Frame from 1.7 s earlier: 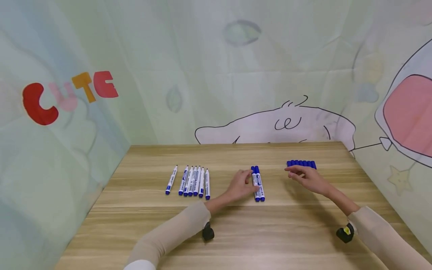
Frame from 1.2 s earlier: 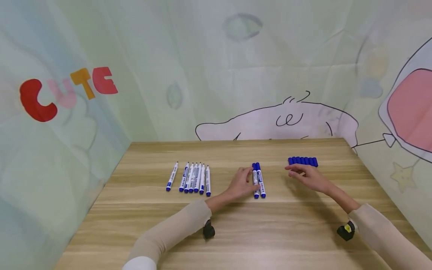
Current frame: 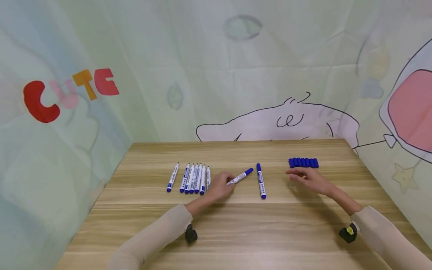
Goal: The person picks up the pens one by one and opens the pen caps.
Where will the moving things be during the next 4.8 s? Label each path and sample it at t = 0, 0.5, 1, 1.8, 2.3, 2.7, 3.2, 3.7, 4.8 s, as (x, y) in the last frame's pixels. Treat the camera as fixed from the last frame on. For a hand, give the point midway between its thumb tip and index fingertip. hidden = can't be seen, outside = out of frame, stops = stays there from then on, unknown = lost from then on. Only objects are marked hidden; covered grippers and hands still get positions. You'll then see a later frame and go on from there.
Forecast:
white marker with blue end: (236, 179) (233, 173) (235, 174) (239, 176) (241, 177) (244, 178) (244, 177) (245, 176) (237, 171)
blue marker cap: (249, 171) (247, 164) (253, 170) (258, 176) (259, 177) (260, 177) (259, 177) (262, 176) (266, 175)
left hand: (227, 182) (225, 175) (228, 175) (232, 175) (238, 176) (240, 177) (240, 177) (241, 176) (234, 174)
right hand: (280, 175) (277, 173) (265, 171) (249, 178) stops

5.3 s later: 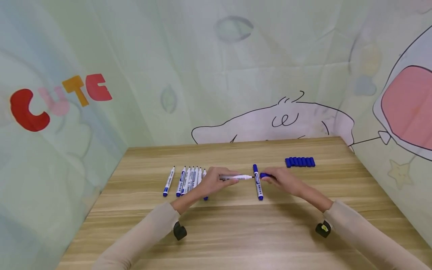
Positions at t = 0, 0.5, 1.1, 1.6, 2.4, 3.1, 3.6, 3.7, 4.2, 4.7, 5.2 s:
white marker with blue end: (237, 177) (233, 177) (228, 181) (228, 181) (222, 188) (218, 188) (212, 190) (212, 190) (206, 189) stops
blue marker cap: (265, 175) (265, 176) (269, 175) (270, 176) (273, 175) (273, 175) (274, 175) (274, 175) (279, 168) (282, 163) (286, 163)
left hand: (231, 176) (228, 175) (224, 173) (222, 171) (216, 178) (210, 178) (206, 173) (205, 173) (204, 173) (208, 168) (215, 170)
right hand: (252, 178) (253, 176) (256, 177) (259, 177) (261, 177) (261, 177) (262, 177) (263, 176) (269, 170) (273, 166) (277, 164)

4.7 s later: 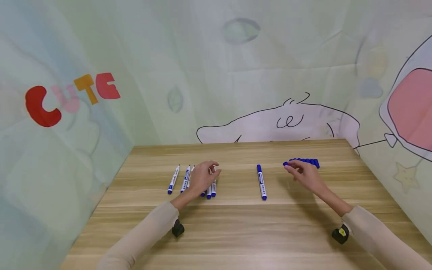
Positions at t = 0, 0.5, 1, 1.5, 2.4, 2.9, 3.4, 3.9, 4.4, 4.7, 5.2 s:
blue marker cap: (286, 164) (290, 163) (297, 162) (308, 159) (323, 161) (321, 163) stops
left hand: (212, 167) (219, 170) (224, 174) (226, 176) (230, 180) (232, 181) (231, 180) (232, 181) (232, 180) (231, 179) (234, 178)
right hand: (277, 166) (281, 165) (289, 162) (299, 160) (314, 161) (313, 161) (312, 161) (313, 162) (314, 163) (311, 165) (304, 165)

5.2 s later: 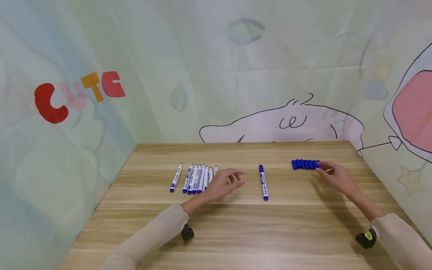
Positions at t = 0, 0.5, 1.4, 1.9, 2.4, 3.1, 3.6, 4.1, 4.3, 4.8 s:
white marker with blue end: (264, 185) (264, 185) (264, 185) (263, 185) (257, 184) (252, 175) (250, 179) (251, 182) (252, 181) (250, 185)
blue marker cap: (261, 169) (261, 169) (261, 169) (262, 168) (265, 172) (264, 166) (270, 174) (272, 181) (271, 181) (268, 185)
left hand: (236, 177) (243, 175) (257, 182) (258, 187) (248, 187) (242, 179) (242, 179) (242, 181) (243, 181) (247, 184)
right hand: (307, 166) (299, 169) (294, 173) (291, 173) (292, 173) (289, 174) (278, 173) (263, 176) (259, 180) (253, 186)

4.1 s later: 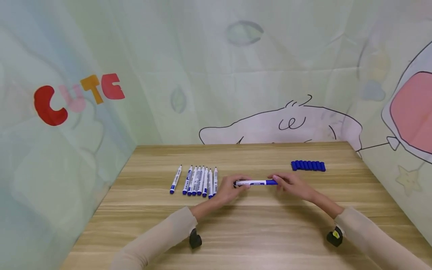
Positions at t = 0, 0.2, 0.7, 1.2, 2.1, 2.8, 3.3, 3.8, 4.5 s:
white marker with blue end: (251, 183) (251, 182) (250, 186) (251, 186) (250, 181) (248, 183) (249, 181) (242, 173) (249, 175)
blue marker cap: (271, 182) (270, 182) (267, 186) (268, 185) (265, 180) (263, 183) (265, 182) (282, 171) (272, 173)
left hand: (242, 182) (243, 182) (247, 185) (247, 186) (246, 181) (245, 183) (245, 181) (236, 172) (243, 175)
right hand: (262, 177) (258, 182) (253, 187) (253, 186) (254, 181) (255, 186) (253, 183) (270, 173) (262, 176)

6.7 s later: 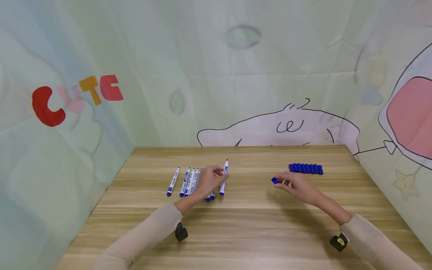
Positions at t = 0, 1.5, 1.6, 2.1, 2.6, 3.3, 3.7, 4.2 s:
white marker with blue end: (224, 178) (165, 182) (164, 183) (169, 183) (173, 184) (174, 183) (168, 190) hidden
blue marker cap: (275, 181) (277, 184) (278, 184) (279, 186) (279, 186) stops
left hand: (219, 172) (160, 176) (160, 177) (163, 178) (168, 178) (168, 175) (172, 172) (185, 170)

